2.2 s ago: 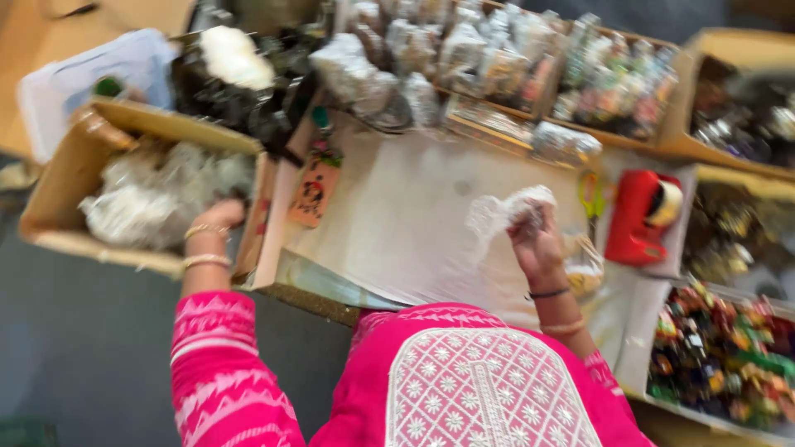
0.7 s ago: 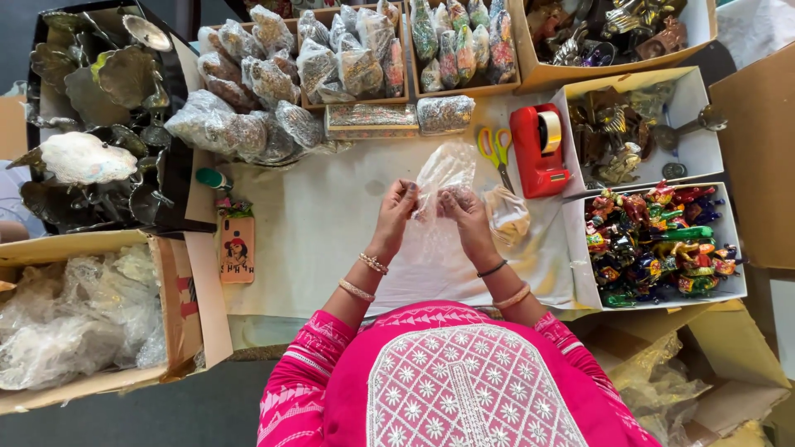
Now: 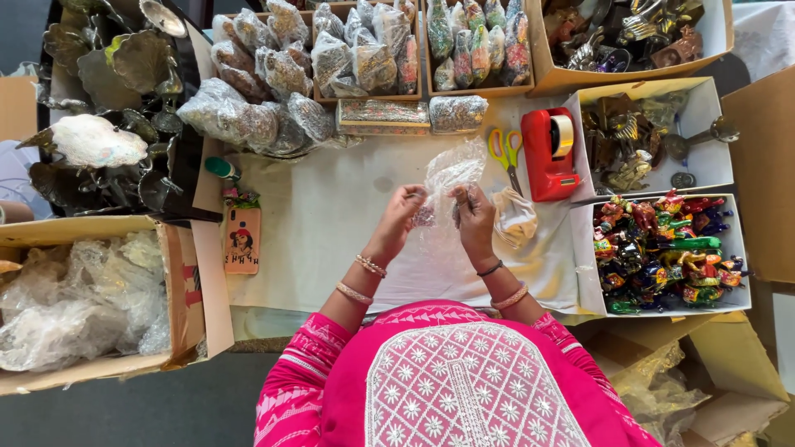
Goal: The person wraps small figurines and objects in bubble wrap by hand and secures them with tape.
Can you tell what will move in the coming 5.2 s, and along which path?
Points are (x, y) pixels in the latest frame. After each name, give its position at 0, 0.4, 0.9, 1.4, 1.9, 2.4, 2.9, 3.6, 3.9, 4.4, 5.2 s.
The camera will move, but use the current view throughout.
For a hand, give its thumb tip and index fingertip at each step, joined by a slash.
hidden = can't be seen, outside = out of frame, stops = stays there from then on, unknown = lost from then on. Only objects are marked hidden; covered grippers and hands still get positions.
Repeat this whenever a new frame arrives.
clear bubble wrap sheet: (450, 184) (441, 191) (441, 174) (425, 200) (420, 209) (420, 223) (430, 201) (438, 213) (446, 223) (437, 223) (426, 216)
left hand: (420, 193)/(424, 190) (417, 192)/(412, 194) (419, 192)/(421, 195) (401, 185)/(397, 199) (411, 204)/(409, 202) (401, 220)/(396, 222) (344, 204)/(344, 206) (417, 240)/(419, 210) (405, 235)/(411, 211) (378, 207)/(381, 215) (423, 232)/(413, 193)
right hand: (457, 188)/(451, 195) (459, 188)/(452, 197) (457, 188)/(450, 189) (442, 190)/(439, 193) (427, 206)/(426, 178) (438, 185)/(442, 197) (493, 157)/(490, 173) (454, 226)/(459, 195) (478, 229)/(487, 197) (481, 187)/(487, 193) (435, 218)/(436, 186)

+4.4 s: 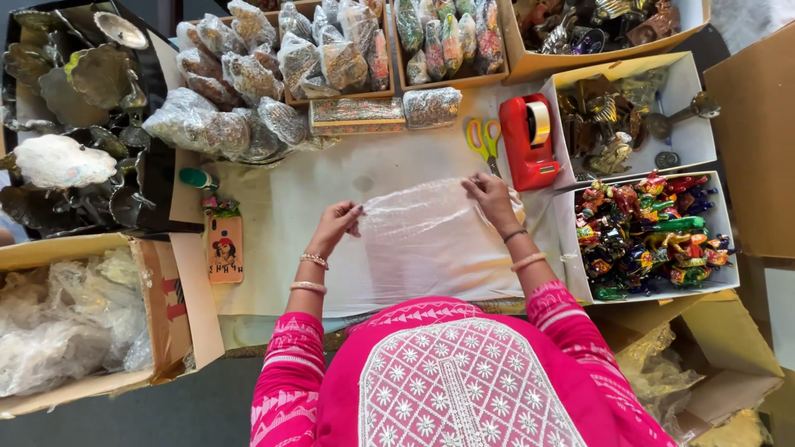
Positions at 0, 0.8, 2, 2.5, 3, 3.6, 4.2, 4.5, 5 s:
clear bubble wrap sheet: (420, 221) (409, 213) (429, 204) (426, 206) (411, 218) (408, 213) (411, 216) (403, 211) (411, 191)
left hand: (359, 208)/(363, 214) (408, 230)/(395, 191) (413, 234)/(392, 186) (413, 217)/(395, 185) (414, 182)/(414, 181) (391, 179)/(388, 165) (414, 236)/(414, 202) (411, 236)/(415, 206) (405, 232)/(411, 205)
right hand: (462, 182)/(469, 188) (418, 215)/(417, 183) (466, 209)/(478, 190) (457, 205)/(466, 181) (442, 203)/(449, 192) (448, 179)/(446, 172) (437, 233)/(443, 202) (458, 265)/(461, 237) (494, 281)/(493, 271)

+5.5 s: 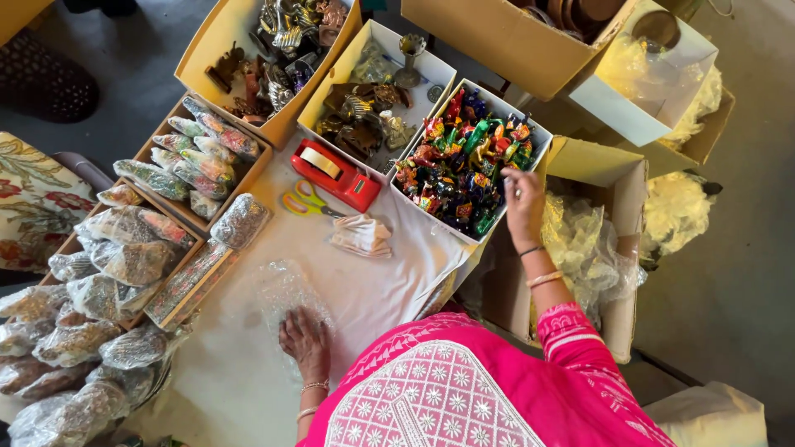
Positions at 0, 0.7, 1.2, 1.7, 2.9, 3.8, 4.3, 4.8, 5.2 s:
ribbed metal swan figurine: (358, 104) (358, 104) (358, 104) (358, 104) (358, 104) (391, 95) (378, 136) (284, 313) (287, 300)
left hand: (323, 324)/(299, 308) (319, 318)/(296, 299) (318, 316)/(295, 298) (317, 315)/(296, 294) (315, 319)/(293, 304) (316, 324)/(295, 308) (295, 331)/(275, 320) (312, 353)/(279, 349) (311, 350)/(282, 341)
right hand: (505, 181)/(500, 175) (538, 146)/(539, 132) (480, 216)/(477, 207) (495, 179)/(514, 148) (498, 136)/(497, 130) (395, 111)/(392, 82) (409, 119)/(383, 111) (307, 322)/(280, 313) (306, 309)/(283, 300)

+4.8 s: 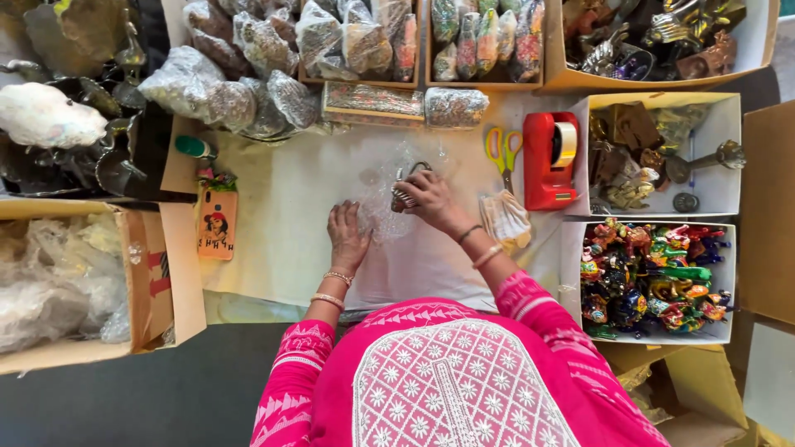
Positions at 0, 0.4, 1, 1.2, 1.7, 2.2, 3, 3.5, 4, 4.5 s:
ribbed metal swan figurine: (410, 190) (418, 182) (710, 143) (716, 148) (670, 146) (692, 165) stops
copper-coloured plaque figurine: hidden hidden hidden hidden hidden hidden (640, 145) (463, 186) (434, 184) (425, 213)
small white wiping cloth: (504, 219) (504, 219) (504, 219) (504, 219) (504, 219) (504, 219) (504, 219) (504, 219) (507, 222) (420, 195)
left hand: (371, 231)/(356, 204) (374, 228)/(365, 201) (379, 228)/(373, 204) (379, 228)/(374, 204) (380, 229)/(375, 204) (383, 229)/(379, 206) (389, 227)/(384, 204) (441, 204)/(448, 185) (414, 204)/(421, 186) (418, 214)/(425, 206)
right hand: (405, 211)/(398, 184) (408, 199)/(404, 176) (661, 140)/(703, 130) (674, 146)/(708, 142) (643, 159)/(678, 153) (622, 141)/(644, 114) (670, 145)/(628, 124) (480, 184)/(471, 180) (507, 213)/(508, 210) (427, 192)/(423, 183)

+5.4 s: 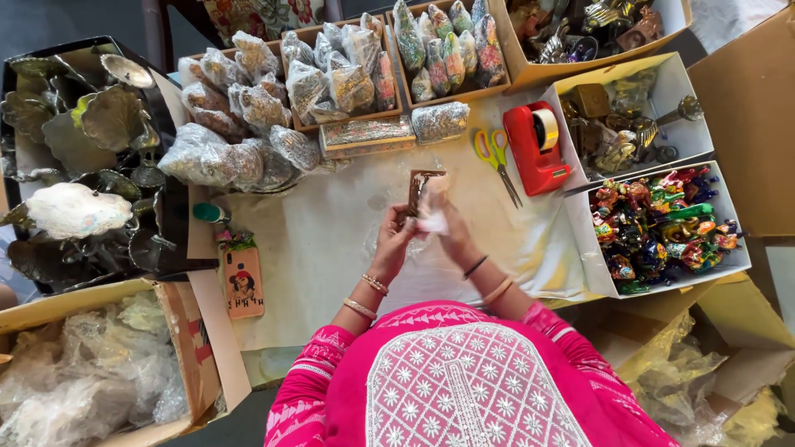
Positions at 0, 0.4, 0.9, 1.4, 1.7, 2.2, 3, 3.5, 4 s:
clear bubble wrap sheet: (407, 211) (407, 211) (407, 211) (407, 211) (407, 211) (407, 211) (386, 211) (391, 218) (392, 220)
copper-coloured plaque figurine: (425, 195) (431, 198) (431, 203) (434, 210) (423, 220) (385, 224) (380, 203) (389, 201) (390, 212)
small white wiping cloth: (434, 211) (438, 209) (443, 213) (445, 218) (431, 225) (497, 190) (494, 198) stops
left hand: (416, 221)/(416, 208) (411, 221)/(413, 204) (413, 225)/(416, 207) (411, 224)/(416, 211) (420, 229)/(420, 221) (384, 232)/(384, 226) (368, 252)/(366, 230) (372, 253)/(354, 221) (373, 251)/(354, 224)
right hand: (441, 194)/(427, 196) (428, 216)/(423, 214) (434, 220)/(431, 221) (428, 232)/(431, 234) (424, 233)/(422, 226) (473, 210)/(495, 178) (401, 200)/(386, 197) (405, 210)/(394, 206) (403, 226)/(395, 212)

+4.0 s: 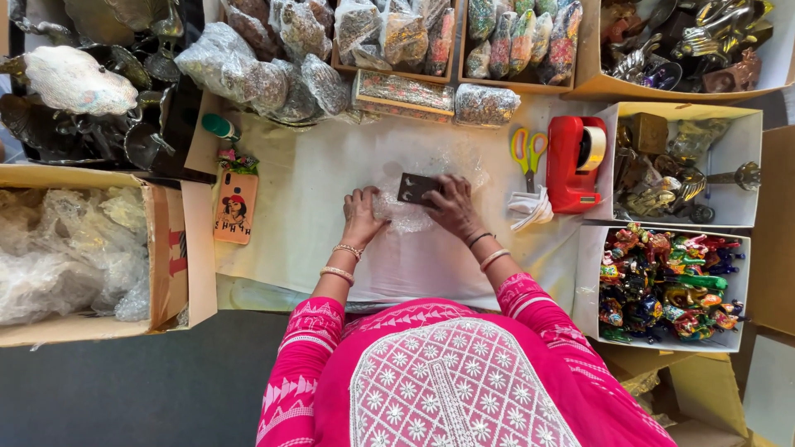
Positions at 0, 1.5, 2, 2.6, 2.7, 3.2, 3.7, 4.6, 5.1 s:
clear bubble wrap sheet: (420, 199) (442, 189) (444, 189) (441, 186) (440, 186) (441, 181) (440, 185) (427, 186) (428, 187)
copper-coloured plaque figurine: (421, 190) (429, 193) (430, 190) (435, 191) (434, 189) (433, 187) (440, 190) (432, 188) (431, 189)
left hand: (388, 222)/(378, 190) (421, 178)/(421, 177) (410, 200)/(420, 186) (418, 212)/(428, 187) (417, 212)/(428, 187) (421, 213)/(426, 190) (420, 205)/(429, 186) stops
right hand: (428, 208)/(426, 192) (428, 194)/(427, 172) (430, 194)/(433, 166) (429, 229)/(425, 217) (429, 225)/(424, 217) (421, 201)/(420, 191) (458, 219)/(461, 195) (438, 212)/(439, 194) (444, 195)/(435, 177)

